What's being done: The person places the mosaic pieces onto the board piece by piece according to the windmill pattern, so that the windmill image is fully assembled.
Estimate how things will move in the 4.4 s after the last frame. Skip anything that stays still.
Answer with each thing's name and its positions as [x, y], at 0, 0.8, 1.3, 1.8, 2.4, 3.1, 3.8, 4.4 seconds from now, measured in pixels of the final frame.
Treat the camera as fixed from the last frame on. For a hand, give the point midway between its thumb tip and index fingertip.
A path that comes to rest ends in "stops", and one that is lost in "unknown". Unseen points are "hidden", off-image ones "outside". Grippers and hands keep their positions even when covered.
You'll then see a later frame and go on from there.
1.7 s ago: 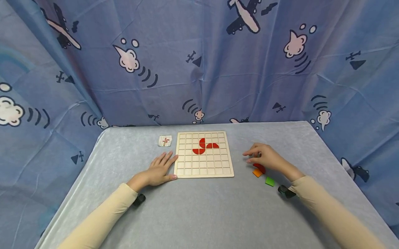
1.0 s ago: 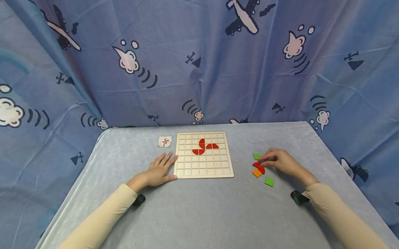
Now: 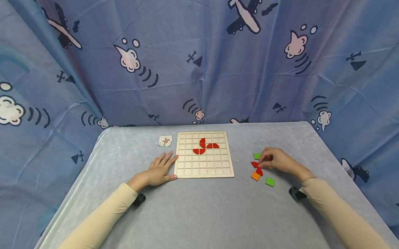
red quarter-circle mosaic piece: [255, 165] [253, 164] [253, 163] [253, 162] [251, 163] [245, 158] [221, 151] [211, 151]
right hand: [264, 165] [259, 163] [259, 163] [258, 162] [257, 163] [251, 159] [227, 152] [218, 151]

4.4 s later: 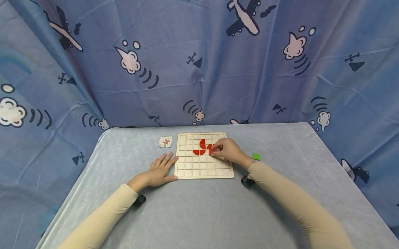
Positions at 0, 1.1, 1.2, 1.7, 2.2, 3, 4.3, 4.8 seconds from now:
right hand: [218, 152] [215, 153] [215, 153] [215, 153] [215, 153] [215, 152] [259, 166] [264, 172]

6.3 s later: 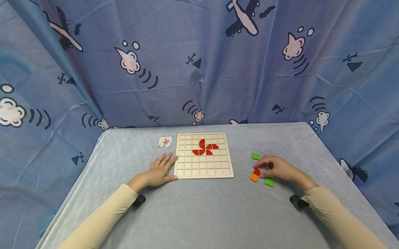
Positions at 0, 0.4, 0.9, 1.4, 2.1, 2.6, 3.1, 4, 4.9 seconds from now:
red quarter-circle mosaic piece: [257, 172] [257, 171] [257, 170] [257, 171] [244, 163] [222, 158] [212, 157] stops
right hand: [262, 172] [263, 171] [262, 171] [261, 171] [248, 163] [226, 159] [217, 158] stops

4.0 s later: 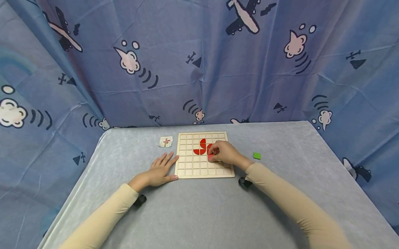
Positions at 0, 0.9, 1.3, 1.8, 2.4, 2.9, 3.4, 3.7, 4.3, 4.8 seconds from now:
right hand: [216, 158] [216, 157] [215, 157] [216, 155] [242, 144] [263, 149] [263, 152] stops

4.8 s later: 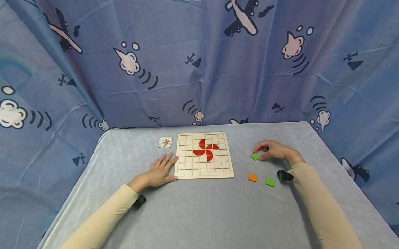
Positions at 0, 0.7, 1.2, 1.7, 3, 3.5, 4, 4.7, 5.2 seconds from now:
green square mosaic piece: [254, 156] [254, 156] [254, 154] [249, 154] [211, 154] [204, 156] stops
right hand: [262, 156] [261, 155] [261, 154] [257, 154] [219, 154] [212, 157] [211, 158] [211, 159] [215, 154]

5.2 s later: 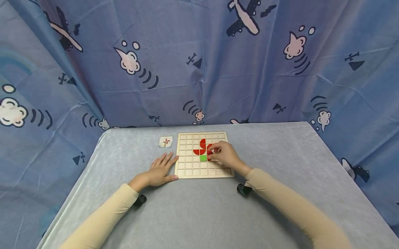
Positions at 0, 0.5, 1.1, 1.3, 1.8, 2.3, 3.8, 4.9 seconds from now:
orange square mosaic piece: [253, 177] [253, 177] [253, 177] [253, 177] [253, 178] [253, 178] [220, 164] [204, 164]
right hand: [215, 154] [238, 155] [259, 174] [260, 177] [261, 179] [261, 179] [228, 164] [212, 165]

